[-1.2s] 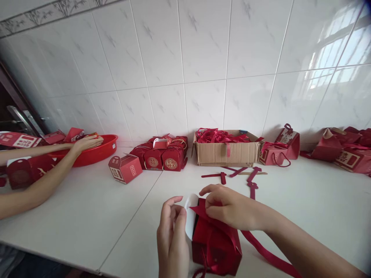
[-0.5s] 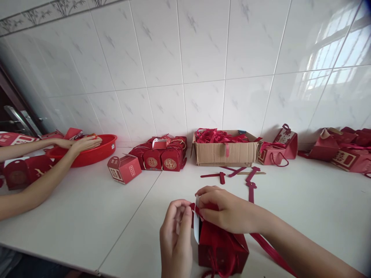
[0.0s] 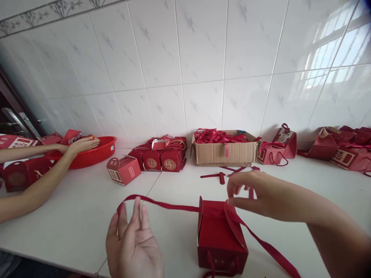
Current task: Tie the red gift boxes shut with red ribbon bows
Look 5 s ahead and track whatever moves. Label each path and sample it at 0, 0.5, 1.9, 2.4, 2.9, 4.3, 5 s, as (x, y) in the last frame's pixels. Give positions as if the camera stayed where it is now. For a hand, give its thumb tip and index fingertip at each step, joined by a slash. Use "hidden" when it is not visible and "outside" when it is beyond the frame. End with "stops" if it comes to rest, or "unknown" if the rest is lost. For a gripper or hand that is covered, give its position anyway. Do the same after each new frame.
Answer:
red gift box with cord handle: (221, 236) (221, 234) (239, 243) (235, 211) (253, 209) (231, 197) (236, 203)
red satin ribbon: (197, 209) (219, 220) (232, 207) (242, 194) (256, 182) (234, 175) (238, 179)
left hand: (137, 211)/(118, 209) (206, 209)/(200, 211) (176, 136)/(167, 148) (231, 128)/(218, 156) (231, 125)/(244, 145) (210, 123)/(215, 116) (216, 124)/(194, 102)
right hand: (233, 200)/(230, 198) (236, 222)/(236, 221) (288, 185)/(270, 188) (265, 172)/(263, 178) (261, 139)/(262, 149) (274, 128)/(273, 140) (269, 128)/(268, 141)

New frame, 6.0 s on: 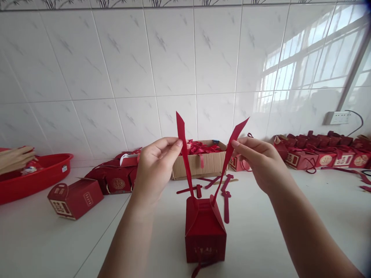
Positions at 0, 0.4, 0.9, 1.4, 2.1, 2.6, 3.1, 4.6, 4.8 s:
red satin ribbon: (206, 199) (208, 199) (211, 200) (214, 158) (207, 158) (205, 168) (205, 196) (206, 199) (206, 199)
left hand: (184, 140)/(188, 143) (184, 139)/(189, 142) (191, 142)/(195, 146) (214, 155)/(213, 159) (202, 150)/(205, 151) (189, 154)/(185, 154) (155, 181)/(158, 176) (191, 209)/(191, 208) (192, 211)/(193, 209)
right hand: (233, 142)/(232, 152) (232, 142)/(232, 152) (228, 143)/(226, 150) (215, 157)/(207, 156) (223, 158)/(207, 154) (236, 163)/(223, 164) (258, 182)/(258, 192) (216, 200)/(223, 200) (218, 203)/(223, 202)

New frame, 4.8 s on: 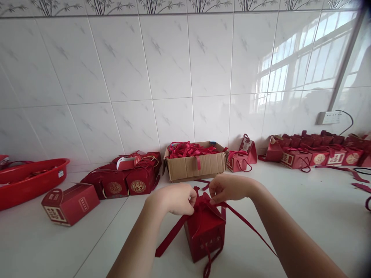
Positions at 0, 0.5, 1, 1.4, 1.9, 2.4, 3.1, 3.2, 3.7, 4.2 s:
red gift box with cord handle: (205, 229) (205, 228) (204, 227) (203, 213) (202, 214) (200, 206) (196, 189) (198, 190) (197, 191) (203, 194)
red satin ribbon: (202, 201) (203, 208) (202, 209) (203, 196) (200, 196) (199, 184) (195, 167) (195, 166) (196, 169) (205, 176)
left hand: (188, 213)/(189, 212) (182, 216)/(183, 215) (179, 216)/(179, 213) (183, 197)/(183, 192) (177, 203)/(179, 204) (204, 185)/(200, 196) (190, 162)/(186, 177) (190, 162)/(186, 176) (191, 173)/(197, 164) (203, 178)/(208, 182)
right hand: (213, 205)/(219, 203) (218, 209)/(225, 205) (225, 207)/(231, 204) (225, 195)/(225, 189) (220, 190)/(229, 196) (206, 175)/(210, 182) (207, 161)/(208, 168) (206, 161)/(208, 168) (197, 171)/(202, 177) (207, 180)/(215, 180)

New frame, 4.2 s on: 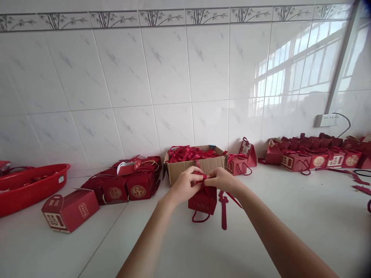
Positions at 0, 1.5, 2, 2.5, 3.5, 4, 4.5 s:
red gift box with cord handle: (203, 198) (202, 215) (202, 215) (200, 214) (200, 216) (228, 179) (262, 181)
red satin ribbon: (205, 180) (201, 194) (201, 191) (199, 192) (190, 196) (227, 159) (258, 167)
left hand: (203, 182)/(208, 186) (195, 193)/(184, 196) (200, 187)/(193, 191) (199, 189)/(191, 189) (130, 147)/(117, 140) (119, 154)/(105, 146) (135, 147)/(127, 143)
right hand: (207, 184)/(215, 184) (218, 200)/(223, 201) (205, 186)/(210, 192) unknown

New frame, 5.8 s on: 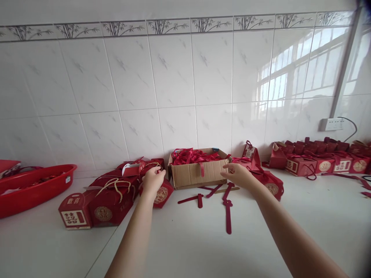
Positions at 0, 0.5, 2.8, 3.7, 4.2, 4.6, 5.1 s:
red gift box with cord handle: (159, 192) (176, 220) hidden (205, 227) (204, 227) (204, 226) (207, 223)
red satin ribbon: hidden hidden (236, 219) (228, 220) (227, 219) (222, 218) (226, 214)
left hand: (164, 170)/(163, 168) (190, 167)/(192, 167) unknown
right hand: (221, 172)/(223, 168) (222, 174)/(222, 168) (228, 194)/(220, 194) (217, 199)/(209, 198) (218, 199)/(210, 199) (215, 195)/(207, 193) (207, 177)/(209, 181)

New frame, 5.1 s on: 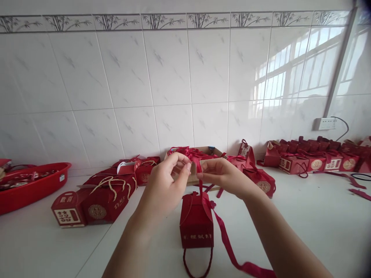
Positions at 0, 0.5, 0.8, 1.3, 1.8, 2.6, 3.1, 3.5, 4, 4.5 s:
red gift box with cord handle: (197, 222) (200, 222) (200, 225) (198, 228) (199, 230) (199, 229) (199, 230) (195, 232) stops
red satin ribbon: (214, 212) (218, 205) (212, 213) (214, 226) (217, 232) (182, 210) (208, 215) (194, 208) stops
left hand: (191, 165)/(190, 168) (190, 210)/(186, 211) (177, 211)/(177, 207) (177, 214)/(176, 205) (180, 215)/(179, 204) (121, 217)/(85, 212) (183, 214)/(184, 223) (162, 207)/(162, 213) (162, 217)/(164, 220) (165, 218)/(165, 220)
right hand: (198, 176)/(201, 180) (221, 155)/(216, 159) (195, 191)/(197, 198) (193, 208)/(197, 218) (188, 209)/(187, 217) (212, 201)/(207, 201) (211, 214)/(205, 204) (216, 209)/(202, 203) (229, 196)/(218, 194) (228, 193)/(222, 197)

